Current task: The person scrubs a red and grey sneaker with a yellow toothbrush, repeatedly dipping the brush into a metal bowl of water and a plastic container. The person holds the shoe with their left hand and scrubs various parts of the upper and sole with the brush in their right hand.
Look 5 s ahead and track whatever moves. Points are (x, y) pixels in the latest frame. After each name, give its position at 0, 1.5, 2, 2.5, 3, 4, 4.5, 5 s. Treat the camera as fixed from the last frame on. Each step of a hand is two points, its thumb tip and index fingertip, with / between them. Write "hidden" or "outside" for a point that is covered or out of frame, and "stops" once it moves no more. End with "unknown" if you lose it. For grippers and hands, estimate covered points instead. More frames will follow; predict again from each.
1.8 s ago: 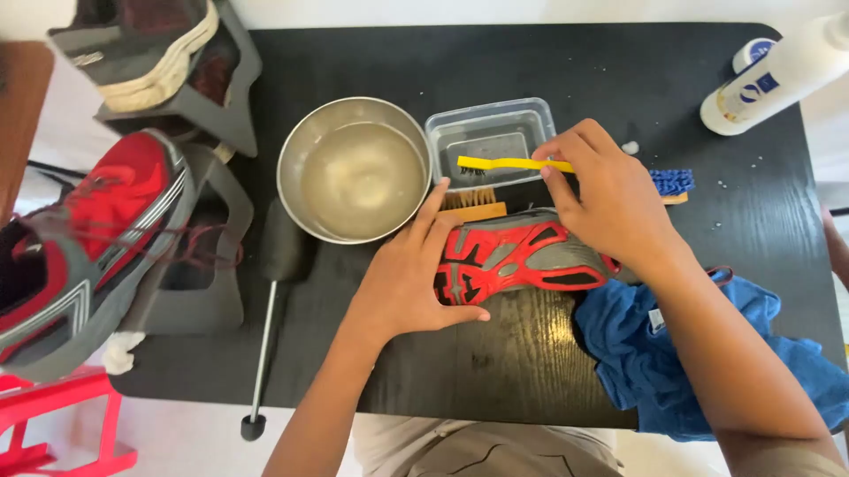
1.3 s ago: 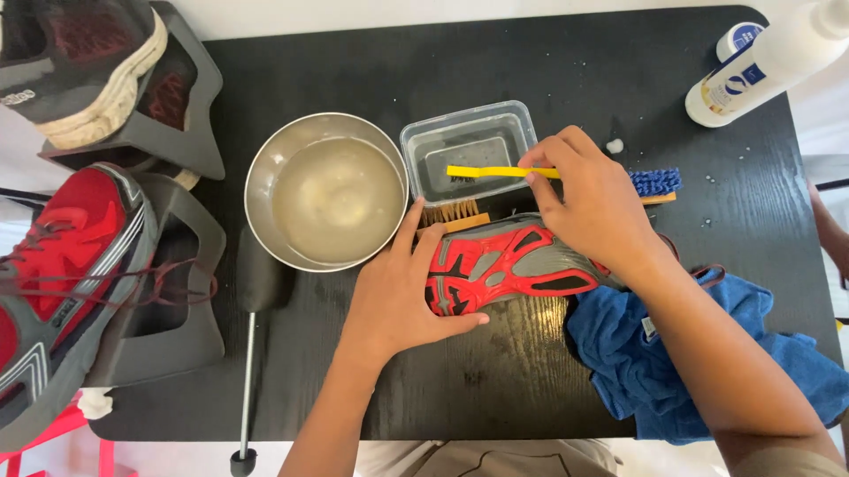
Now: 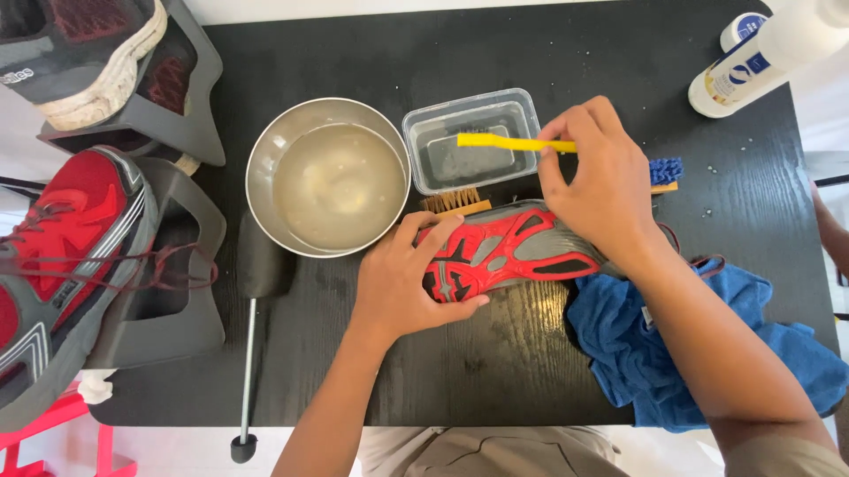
yellow toothbrush: (531, 144) (592, 268) (625, 242) (614, 246) (620, 239) (656, 242) (623, 253) (692, 210)
red and grey sneaker: (501, 253) (515, 257) (517, 246) (515, 259) (518, 246) (524, 244) stops
left hand: (478, 301)/(461, 219) (495, 301)/(465, 230) (502, 295)/(466, 222) (494, 308)/(479, 225) (501, 293)/(475, 226) (503, 287)/(479, 223) stops
right hand: (552, 152)/(546, 144) (604, 225)/(615, 264) (652, 194)/(665, 246) (627, 198)/(650, 244) (659, 195)/(665, 242) (680, 195)/(702, 247) (637, 212)/(664, 260) (727, 168)/(737, 223)

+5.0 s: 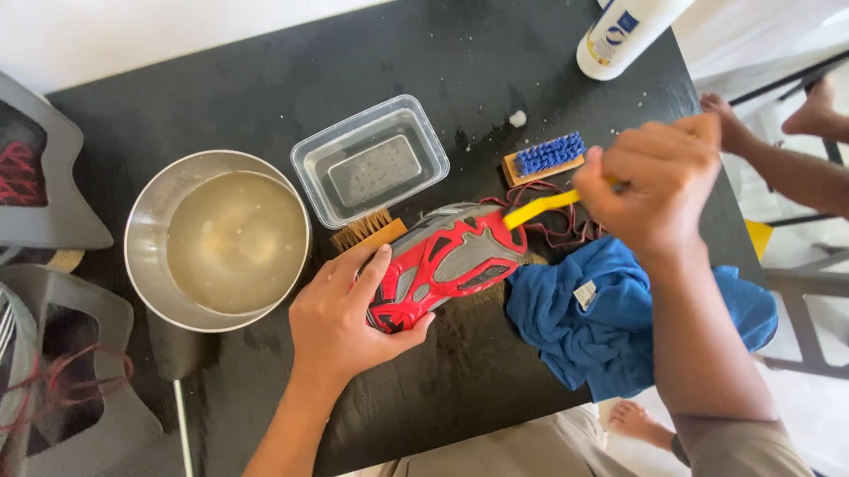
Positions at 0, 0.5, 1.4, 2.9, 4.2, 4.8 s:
yellow toothbrush: (581, 195) (528, 243) (535, 199) (499, 190) (468, 227) (467, 222)
right hand: (604, 147)/(623, 201) (525, 198)/(560, 238) (558, 151)/(579, 207) (492, 134)/(532, 184) (457, 176)/(501, 217) (462, 171)/(501, 219)

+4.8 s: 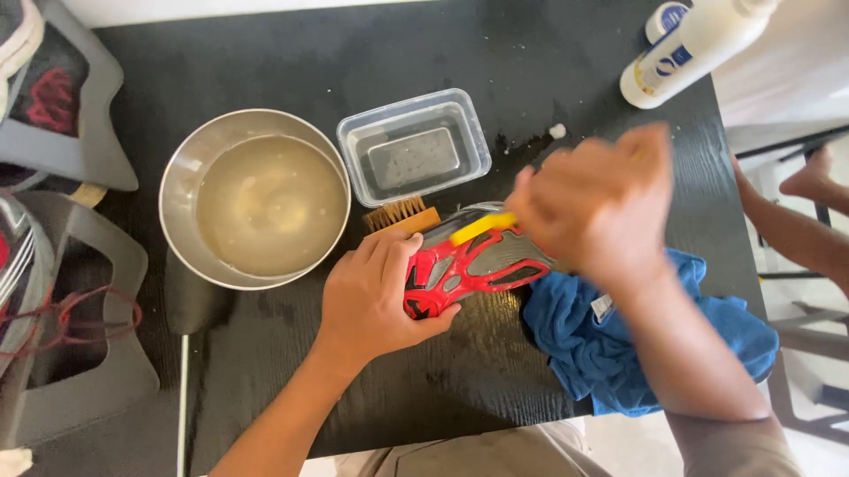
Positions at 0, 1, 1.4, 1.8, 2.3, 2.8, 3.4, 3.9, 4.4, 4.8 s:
yellow toothbrush: (523, 215) (473, 266) (489, 252) (535, 214) (493, 264) (568, 189) (504, 245) (538, 213) (511, 230) (538, 208)
red and grey sneaker: (470, 261) (450, 260) (459, 261) (474, 259) (455, 259) (476, 259) (467, 270) (475, 264) stops
left hand: (461, 304)/(417, 246) (459, 304)/(413, 246) (462, 304)/(414, 246) (464, 302)/(413, 248) (473, 323)/(413, 244) (471, 316)/(414, 246) (468, 306)/(414, 253) (462, 308)/(415, 261) stops
right hand: (526, 165)/(558, 216) (474, 219)/(510, 259) (500, 209)/(524, 262) (530, 151)/(574, 208) (471, 242)/(513, 265) (558, 144)/(590, 187) (497, 194)/(535, 241) (539, 166)/(572, 215) (513, 187)/(547, 244) (541, 166)/(576, 231)

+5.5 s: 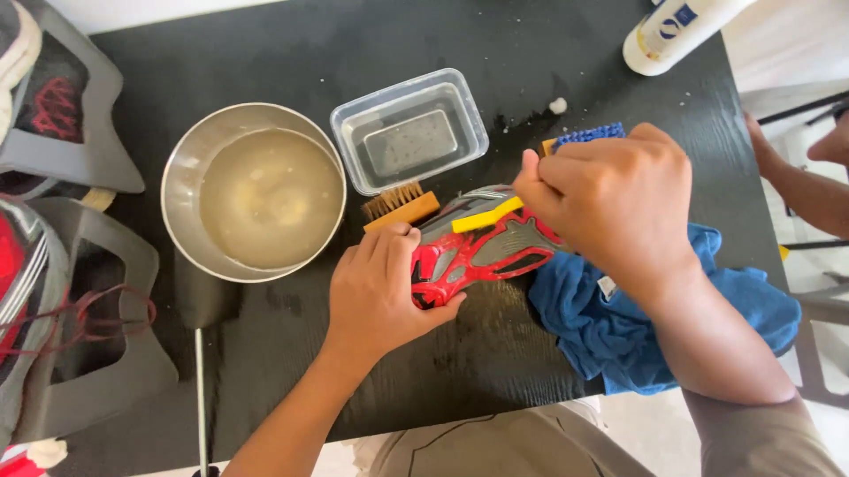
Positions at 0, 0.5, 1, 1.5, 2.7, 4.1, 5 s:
yellow toothbrush: (531, 199) (514, 220) (519, 211) (519, 220) (545, 185) (504, 230) (380, 221)
red and grey sneaker: (472, 246) (470, 250) (472, 244) (467, 242) (475, 239) (461, 249) (433, 263)
left hand: (464, 291)/(414, 245) (468, 290)/(414, 242) (466, 289)/(416, 239) (461, 280)/(450, 220) (463, 282)/(430, 219) (478, 313)/(413, 235) (458, 291)/(409, 246)
right hand: (539, 146)/(580, 209) (488, 176)/(538, 223) (497, 161)/(547, 204) (491, 175)/(550, 218) (535, 119)/(588, 187) (476, 189)/(534, 231) (435, 228)/(409, 218)

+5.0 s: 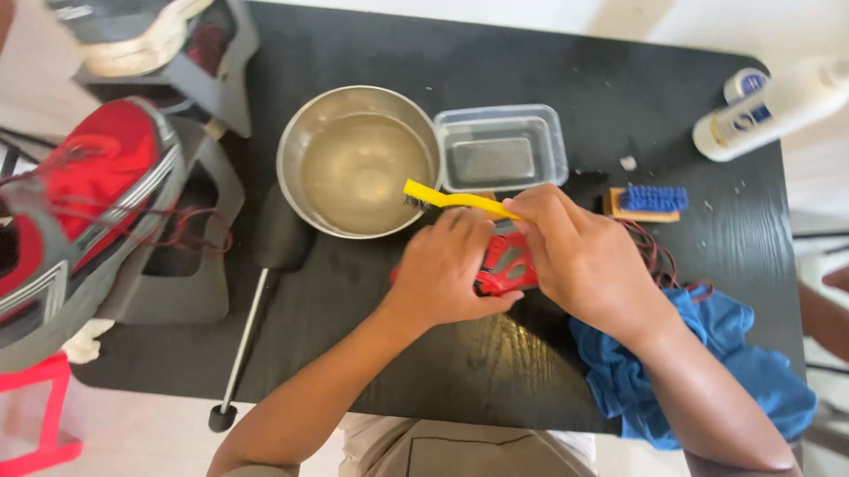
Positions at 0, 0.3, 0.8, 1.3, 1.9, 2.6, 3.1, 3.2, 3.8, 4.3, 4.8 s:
yellow toothbrush: (488, 205) (430, 186) (418, 186) (420, 185) (452, 164) (501, 148) (540, 145) (541, 145) (558, 135) (632, 152) (641, 237)
red and grey sneaker: (504, 262) (492, 269) (485, 263) (485, 262) (495, 250) (505, 242) (518, 236) (518, 236) (521, 239) (529, 254) (533, 254)
left hand: (520, 293)/(486, 242) (516, 291)/(489, 218) (512, 277)/(490, 206) (513, 277)/(491, 205) (515, 275)/(491, 205) (518, 277)/(488, 205) (520, 271)/(490, 206) (518, 272)/(491, 207) (519, 275)/(496, 207) (535, 298)/(504, 222) (519, 256)/(505, 226)
right hand: (533, 224)/(519, 208) (466, 200)/(456, 197) (437, 192)/(434, 189) (443, 191)/(436, 186) (471, 177)/(459, 165) (520, 145)/(521, 145) (547, 135)/(542, 139) (545, 136)/(540, 138) (568, 120)/(568, 136) (634, 118)/(674, 169) (662, 205)/(670, 248)

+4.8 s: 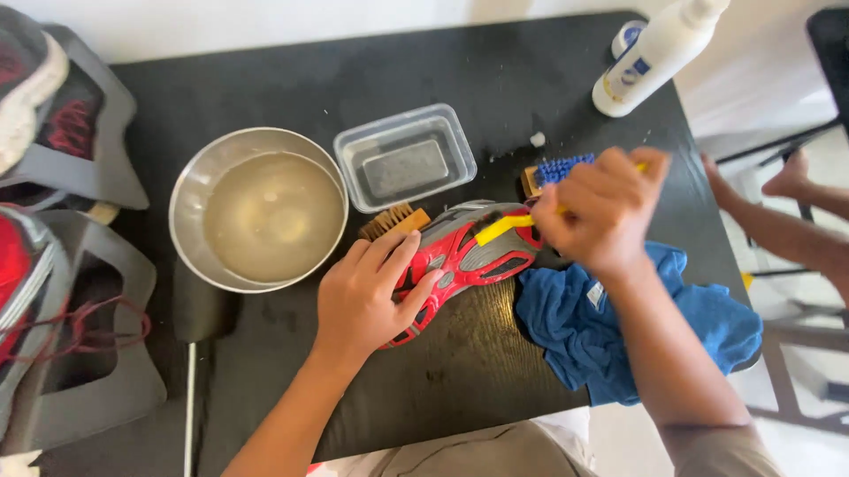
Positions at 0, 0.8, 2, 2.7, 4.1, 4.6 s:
yellow toothbrush: (547, 216) (589, 207) (514, 255) (539, 241) (508, 264) (547, 237)
red and grey sneaker: (448, 260) (470, 241) (458, 250) stops
left hand: (435, 265)/(413, 240) (449, 269)/(427, 245) (412, 261)/(423, 243) (407, 259)/(412, 240) (417, 249)/(404, 235) (419, 253)/(405, 239)
right hand: (556, 180)/(576, 219) (605, 169)/(627, 213) (519, 218)/(542, 257) (552, 192)/(571, 240) (494, 229)/(537, 257) (559, 189)/(597, 232)

